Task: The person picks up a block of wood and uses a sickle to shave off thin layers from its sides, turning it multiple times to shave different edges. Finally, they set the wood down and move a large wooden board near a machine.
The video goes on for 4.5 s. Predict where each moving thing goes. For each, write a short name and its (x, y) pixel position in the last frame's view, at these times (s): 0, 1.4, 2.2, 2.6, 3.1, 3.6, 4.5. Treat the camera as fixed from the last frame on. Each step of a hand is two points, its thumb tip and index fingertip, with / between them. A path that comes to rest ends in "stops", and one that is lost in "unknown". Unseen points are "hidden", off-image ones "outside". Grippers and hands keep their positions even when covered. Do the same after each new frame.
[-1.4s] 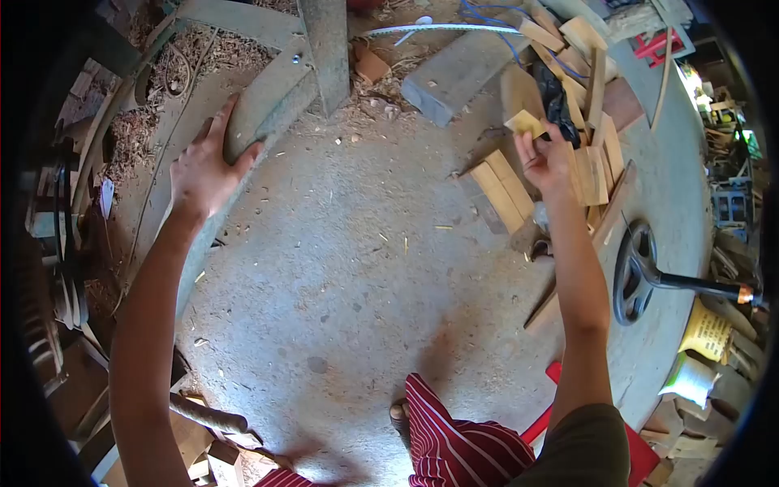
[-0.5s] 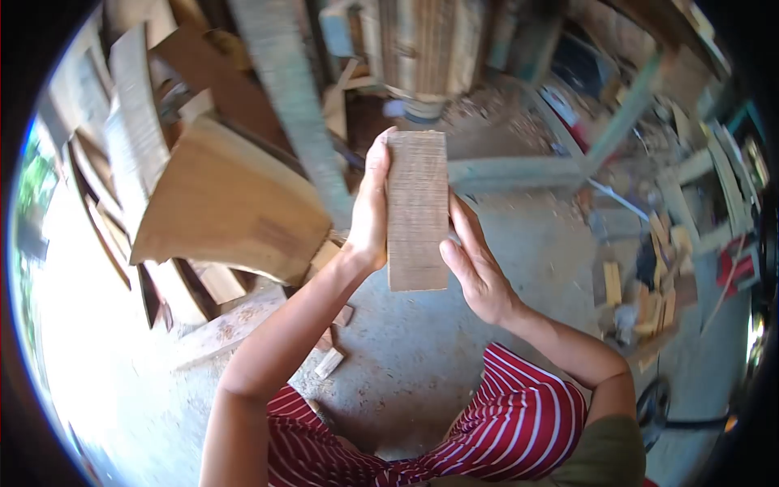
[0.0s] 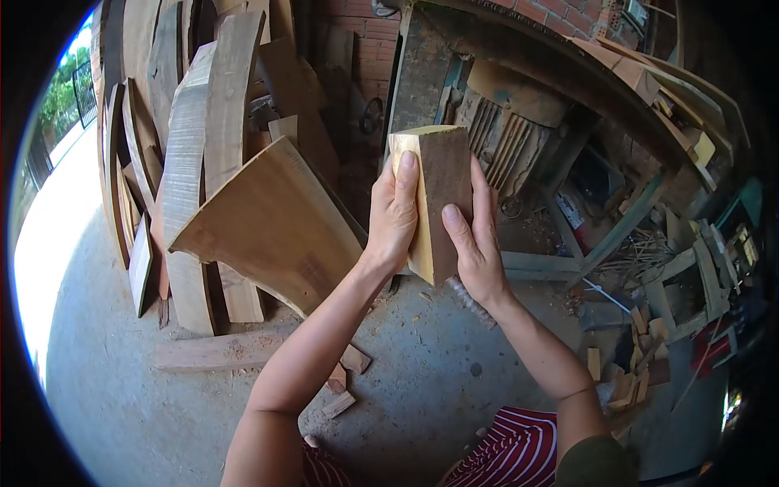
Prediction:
rectangular wood block: (435, 198) (238, 349) (268, 365) (248, 382) (249, 378) (246, 373) (246, 372)
long-handled sickle: (470, 301) (436, 263) (490, 337) (515, 360) (374, 380) (302, 377) (301, 377)
left hand: (407, 153)/(430, 151) (246, 334)/(237, 328) (278, 374)/(259, 354) (257, 374)/(230, 360) (256, 366)/(230, 358) stops
right hand: (449, 210)/(473, 158) (436, 275)/(440, 250) (484, 361)/(490, 353) (503, 375)/(510, 377) (386, 389)/(374, 370) (318, 389)/(307, 362) (311, 384)/(305, 364)

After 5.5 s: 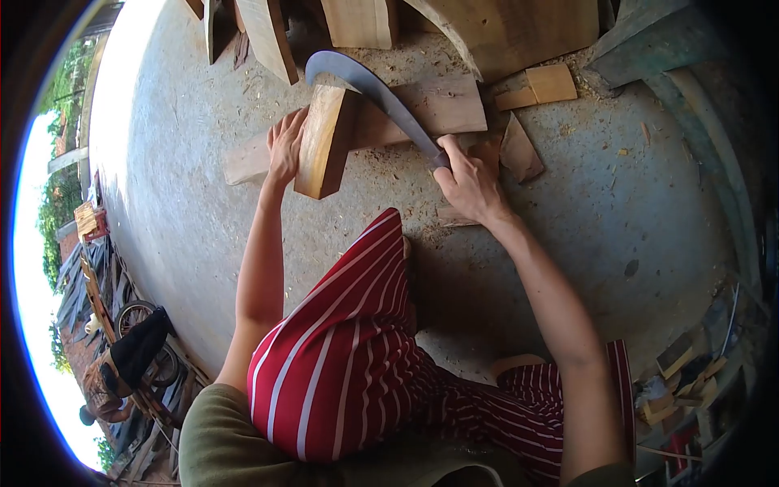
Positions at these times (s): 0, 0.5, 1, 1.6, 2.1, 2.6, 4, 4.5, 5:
rectangular wood block: (325, 141) (335, 138) (342, 131) (343, 125) (344, 125) (345, 122) (332, 137) (303, 116) (311, 126)
long-handled sickle: (431, 150) (421, 141) (404, 129) (393, 130) (399, 123) (401, 127) (398, 121) (391, 118) (345, 131)
left hand: (306, 124)/(308, 106) (355, 139)/(315, 108) (354, 142)/(326, 107) (357, 137)/(325, 106) (360, 129)/(325, 104) (358, 129)/(323, 105) (340, 118)/(318, 109) (298, 125)/(246, 86) (304, 144)/(267, 85)
right hand: (436, 161)/(439, 142) (439, 159)/(440, 142) (425, 149)/(425, 128) (418, 160)/(418, 137) (418, 145)/(425, 129) (422, 159)/(422, 133) (421, 158)/(422, 132) (414, 148)/(418, 130) (380, 171)/(375, 136)

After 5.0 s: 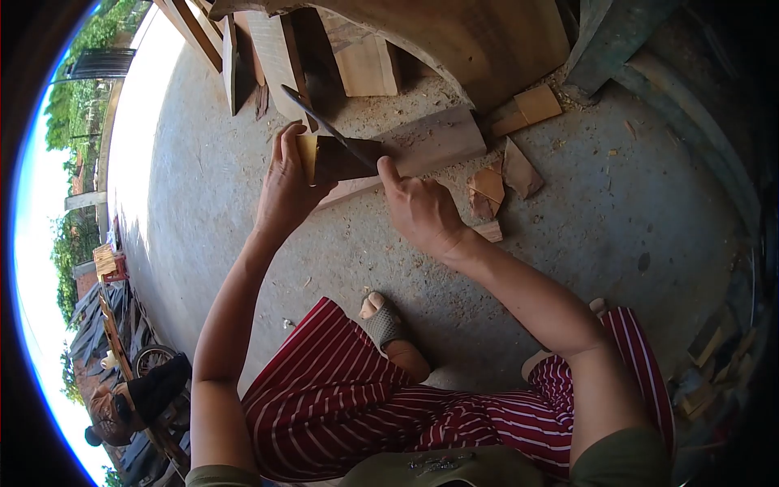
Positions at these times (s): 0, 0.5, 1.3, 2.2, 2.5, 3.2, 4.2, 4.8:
rectangular wood block: (337, 159) (338, 164) (343, 175) (314, 173) stops
long-handled sickle: (366, 162) (390, 159) (400, 168) (349, 182) (338, 186) (308, 189) (345, 179) (373, 165)
left hand: (332, 176)/(300, 124) (326, 180)/(299, 132) (305, 181)/(300, 147) (314, 189)/(279, 173) (310, 194)/(278, 179) (313, 192)/(277, 171) stops
right hand: (399, 195)/(392, 165) (423, 188)/(414, 155) (428, 196)/(421, 170) (381, 206)/(373, 178) (371, 208)/(365, 182) (348, 214)/(337, 179) (384, 198)/(377, 174) (400, 187)/(393, 164)

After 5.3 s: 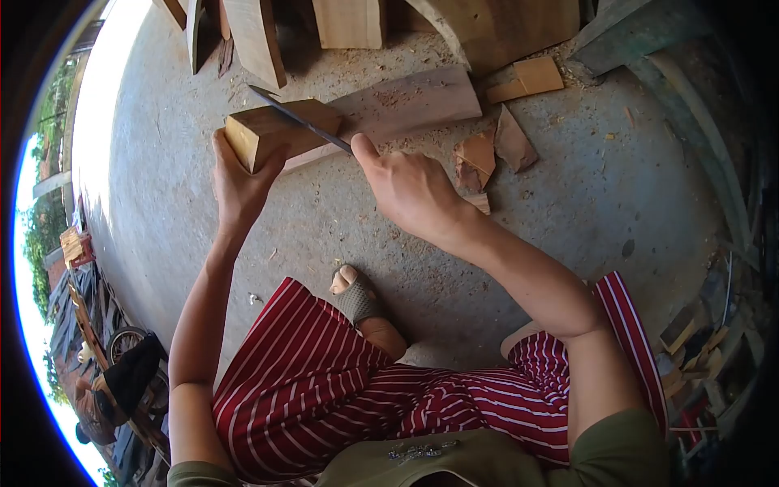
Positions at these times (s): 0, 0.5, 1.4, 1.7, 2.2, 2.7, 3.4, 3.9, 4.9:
rectangular wood block: (281, 134) (279, 140) (281, 139) (278, 141) (279, 145) (280, 170) (286, 145) (273, 140) (288, 143)
long-handled sickle: (341, 144) (332, 146) (318, 151) (299, 161) (311, 163) (360, 142) (381, 130) (352, 131) (363, 131)
left hand: (285, 146)/(244, 130) (282, 159)/(239, 145) (283, 158)/(246, 141) (279, 162)/(241, 148) (278, 166)/(241, 151) (240, 187)/(268, 178) (274, 171)/(249, 130) (260, 166)/(229, 152) (270, 140)/(220, 106)
right hand: (387, 174)/(375, 138) (375, 171)/(361, 144) (366, 180)/(358, 153) (347, 185)/(334, 154) (358, 188)/(345, 158) (393, 165)/(387, 144) (400, 154)/(405, 143) (385, 160)/(379, 139) (397, 155)/(395, 140)

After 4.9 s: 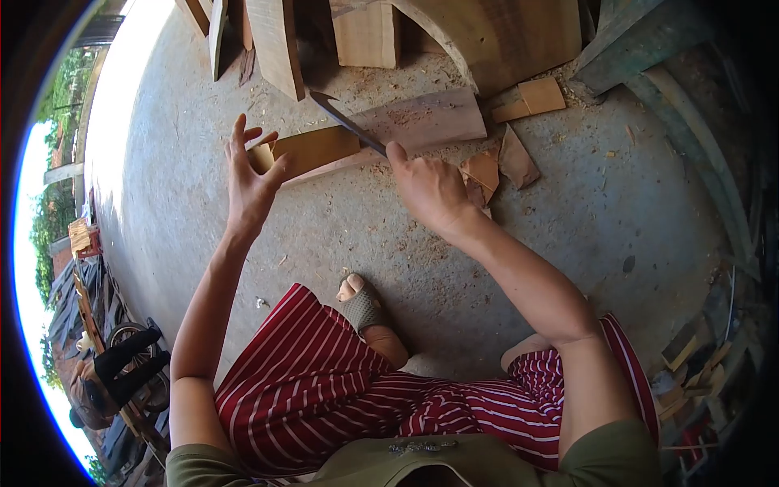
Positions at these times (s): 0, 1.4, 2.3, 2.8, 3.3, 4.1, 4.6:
long-handled sickle: (376, 145) (350, 154) (344, 162) (330, 181) (354, 150) (360, 139) (351, 155)
left hand: (291, 147)/(245, 112) (298, 183)/(268, 161) stops
right hand: (406, 169)/(405, 154) (381, 178)/(377, 155) (380, 189)/(377, 168) (372, 206)/(359, 174) (382, 167)/(378, 151) (386, 160)/(380, 138) (387, 177)/(378, 152)

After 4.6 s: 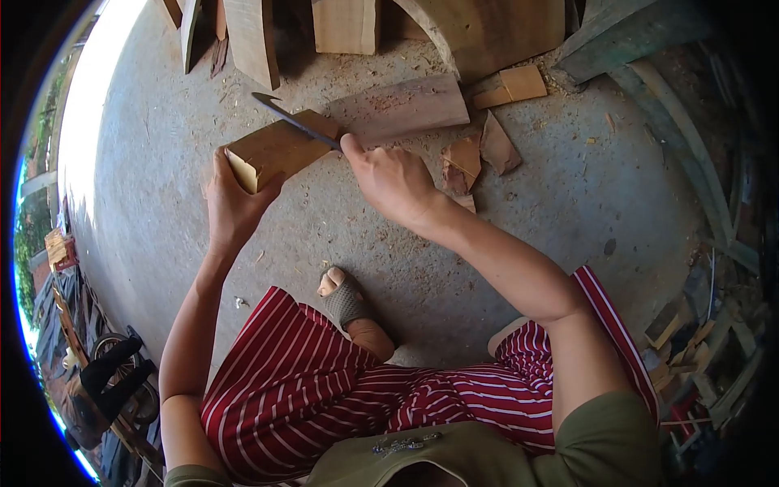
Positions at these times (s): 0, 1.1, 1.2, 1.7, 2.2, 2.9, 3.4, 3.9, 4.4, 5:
rectangular wood block: (281, 150) (279, 150) (279, 150) (274, 158) (282, 138) (282, 137) (282, 141) (289, 138) (289, 134) (284, 140)
long-handled sickle: (331, 142) (339, 137) (316, 165) (353, 136) (337, 140) (329, 145) (317, 165) (342, 144) (323, 158) (352, 127)
left hand: (281, 174)/(243, 152) (278, 174)/(239, 151) (282, 179)/(242, 154) (235, 159)/(234, 150) (282, 159)/(249, 120) (281, 159)/(254, 134) (283, 168)/(253, 140) (285, 165)/(255, 132) (286, 163)/(257, 141) (277, 167)/(250, 141)
right hand: (369, 165)/(359, 139) (376, 163)/(365, 132) (354, 188)/(350, 171) (383, 162)/(380, 145) (370, 168)/(370, 151) (370, 171)/(359, 143) (358, 191)/(354, 174) (381, 172)/(374, 150) (364, 182)/(363, 169) (385, 151)/(376, 124)

